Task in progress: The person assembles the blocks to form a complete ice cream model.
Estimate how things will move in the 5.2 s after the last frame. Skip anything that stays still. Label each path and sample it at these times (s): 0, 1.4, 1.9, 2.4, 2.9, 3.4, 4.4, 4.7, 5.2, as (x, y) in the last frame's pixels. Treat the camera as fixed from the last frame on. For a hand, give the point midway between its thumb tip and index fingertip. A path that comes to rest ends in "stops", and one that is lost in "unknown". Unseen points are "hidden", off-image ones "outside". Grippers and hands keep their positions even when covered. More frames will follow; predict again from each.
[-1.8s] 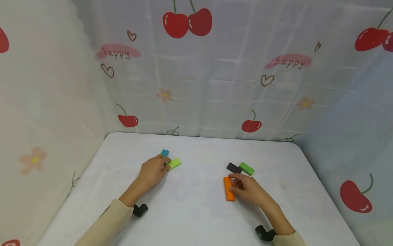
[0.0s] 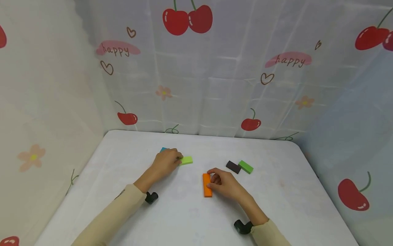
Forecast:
long orange block: (207, 185) (198, 187) stops
pale lime block: (186, 160) (198, 161) (198, 162) (199, 163) (198, 167) (198, 170) stops
left hand: (184, 161) (195, 161) (196, 161) (196, 163) (195, 167) (195, 170) stops
right hand: (209, 180) (204, 164) (205, 160) (205, 162) (205, 166) (205, 169) (203, 173) (201, 178) (202, 180)

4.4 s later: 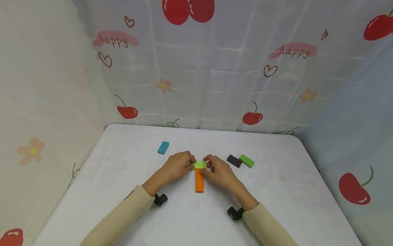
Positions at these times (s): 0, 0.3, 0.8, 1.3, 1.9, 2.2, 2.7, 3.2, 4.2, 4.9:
blue block: (163, 148) (163, 148) (163, 148) (163, 148) (163, 148) (164, 148) (165, 148) (168, 147) (180, 148) (188, 149)
left hand: (196, 166) (196, 166) (196, 166) (187, 157) (161, 145) (163, 146) (163, 146) (167, 144) (179, 145) (187, 147)

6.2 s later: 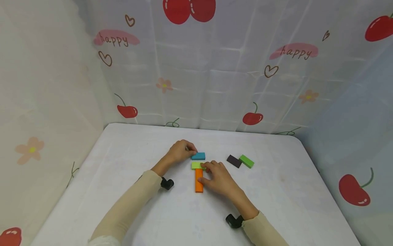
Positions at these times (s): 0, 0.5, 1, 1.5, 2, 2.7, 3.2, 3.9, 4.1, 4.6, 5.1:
left hand: (198, 153) (199, 156) (199, 157) (199, 158) (198, 166) (199, 177) stops
right hand: (202, 174) (202, 174) (202, 174) (202, 175) (202, 175) (201, 175) (202, 175) (219, 164) (233, 159) (239, 161) (239, 162)

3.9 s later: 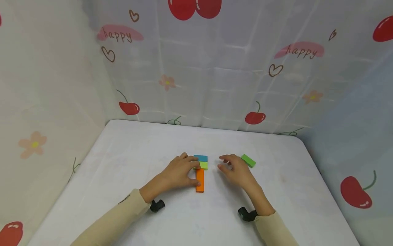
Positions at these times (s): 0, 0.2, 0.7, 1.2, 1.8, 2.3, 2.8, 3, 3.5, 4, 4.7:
dark brown block: (235, 160) (235, 160) (235, 160) (235, 160) (231, 158) (227, 156) (223, 154) (221, 154) (215, 153) (211, 153) (206, 153)
right hand: (221, 163) (235, 158) (241, 160) (240, 161) (237, 158) (233, 156) (228, 155) (226, 154) (220, 153) (216, 152) (211, 153)

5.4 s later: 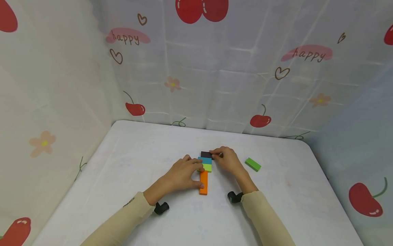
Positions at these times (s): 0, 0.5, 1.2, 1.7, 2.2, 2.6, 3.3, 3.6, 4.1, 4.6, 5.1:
green block: (253, 164) (253, 164) (253, 164) (253, 164) (253, 164) (253, 164) (252, 164) (250, 163) (246, 161) (242, 158) (238, 155)
right hand: (213, 154) (210, 154) (210, 154) (213, 153) (251, 158) (261, 165) (260, 165) (259, 163) (254, 161) (250, 158) (246, 155)

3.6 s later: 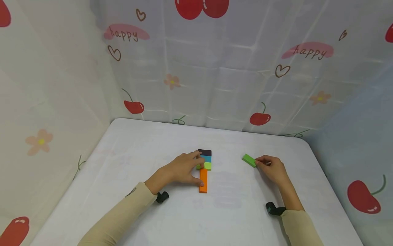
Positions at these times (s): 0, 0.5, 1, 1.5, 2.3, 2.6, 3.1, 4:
green block: (249, 161) (246, 159) (242, 156) (238, 154) (230, 151) (226, 149) (220, 148) (211, 147)
right hand: (258, 161) (254, 159) (250, 156) (245, 153) (238, 149) (234, 147) (227, 146) (218, 145)

